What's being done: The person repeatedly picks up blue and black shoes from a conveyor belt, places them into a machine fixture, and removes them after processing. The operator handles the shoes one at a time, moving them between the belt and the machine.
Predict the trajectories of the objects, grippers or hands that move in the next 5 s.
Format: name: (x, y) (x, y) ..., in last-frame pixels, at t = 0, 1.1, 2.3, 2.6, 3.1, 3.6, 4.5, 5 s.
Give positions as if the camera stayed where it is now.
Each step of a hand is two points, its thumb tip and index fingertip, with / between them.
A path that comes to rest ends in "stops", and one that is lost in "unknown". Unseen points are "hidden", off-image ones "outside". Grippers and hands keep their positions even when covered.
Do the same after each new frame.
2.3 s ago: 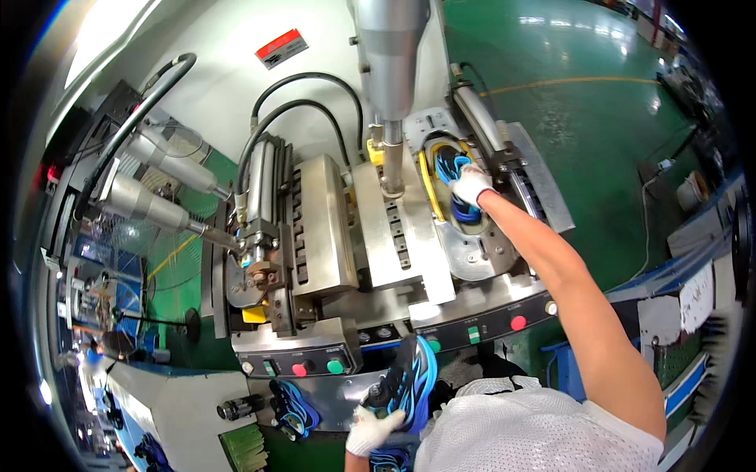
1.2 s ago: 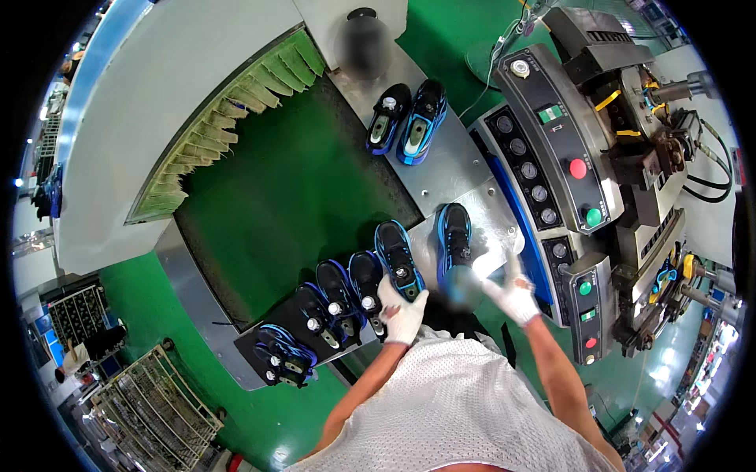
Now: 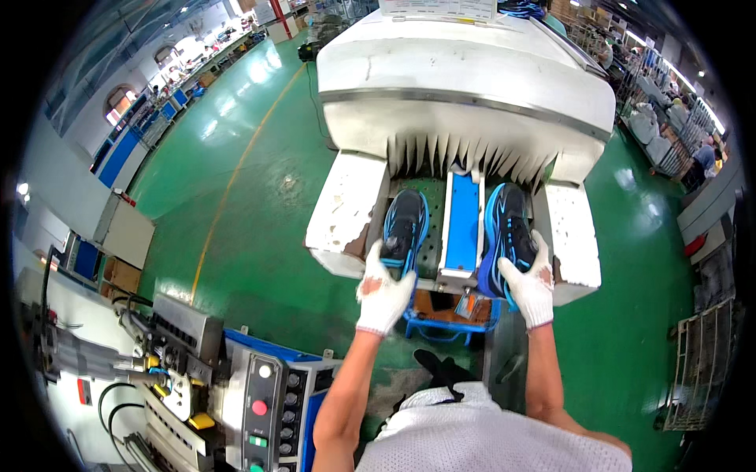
black and blue sneaker: hidden hidden outside outside (200, 471) (205, 471) (185, 445) outside
left hand: (411, 273)/(377, 243) outside outside outside outside outside outside outside
right hand: (505, 262)/(535, 234) (360, 382)/(349, 367) outside outside (218, 467)/(218, 453) (221, 468)/(223, 460) (179, 452)/(179, 448) outside

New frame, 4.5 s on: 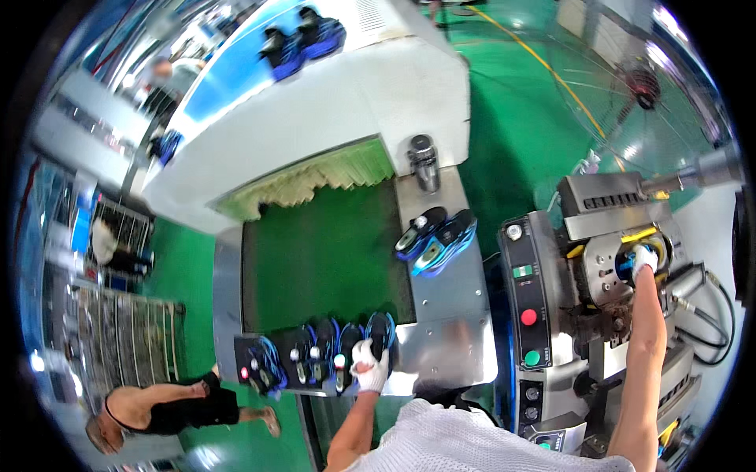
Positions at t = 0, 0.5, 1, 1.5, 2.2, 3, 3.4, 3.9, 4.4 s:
black and blue sneaker: (654, 439) (654, 439) (654, 439) (654, 439) (654, 439) (637, 424) (639, 453) (446, 375) (426, 347)
black and blue sneaker: (378, 340) (376, 356) stops
black and blue sneaker: (634, 262) (643, 249) stops
black and blue sneaker: hidden hidden (271, 203) (272, 221) (416, 384) outside outside (633, 420) (645, 438)
left hand: (387, 353)/(370, 341) (359, 289)/(350, 271) (261, 203)/(253, 200) (248, 223)/(241, 221) (432, 360)/(429, 359) (626, 426)/(632, 411) (622, 446)/(637, 419) (422, 383)/(401, 354) (424, 371)/(405, 348)
right hand: (637, 244)/(638, 243) (523, 361)/(553, 333) (343, 293)/(350, 268) (325, 290)/(324, 269) (391, 369)/(418, 361) outside outside (636, 409)/(633, 416) (537, 418)/(571, 407)

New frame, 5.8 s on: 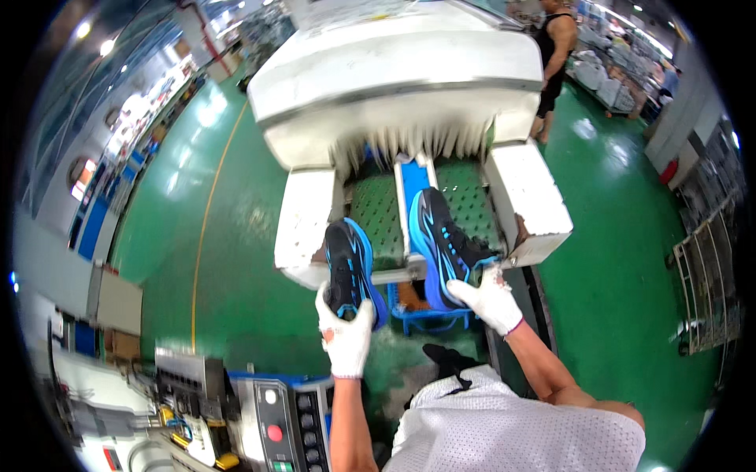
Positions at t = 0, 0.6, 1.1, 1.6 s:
black and blue sneaker: (444, 248) (368, 322) stops
black and blue sneaker: (351, 271) (362, 182) stops
left hand: (367, 304)/(329, 284) (351, 298)/(343, 286) (358, 460)/(365, 450) outside
right hand: (450, 287)/(482, 258) (374, 267)/(361, 263) (355, 462)/(357, 462) (427, 433)/(420, 415)

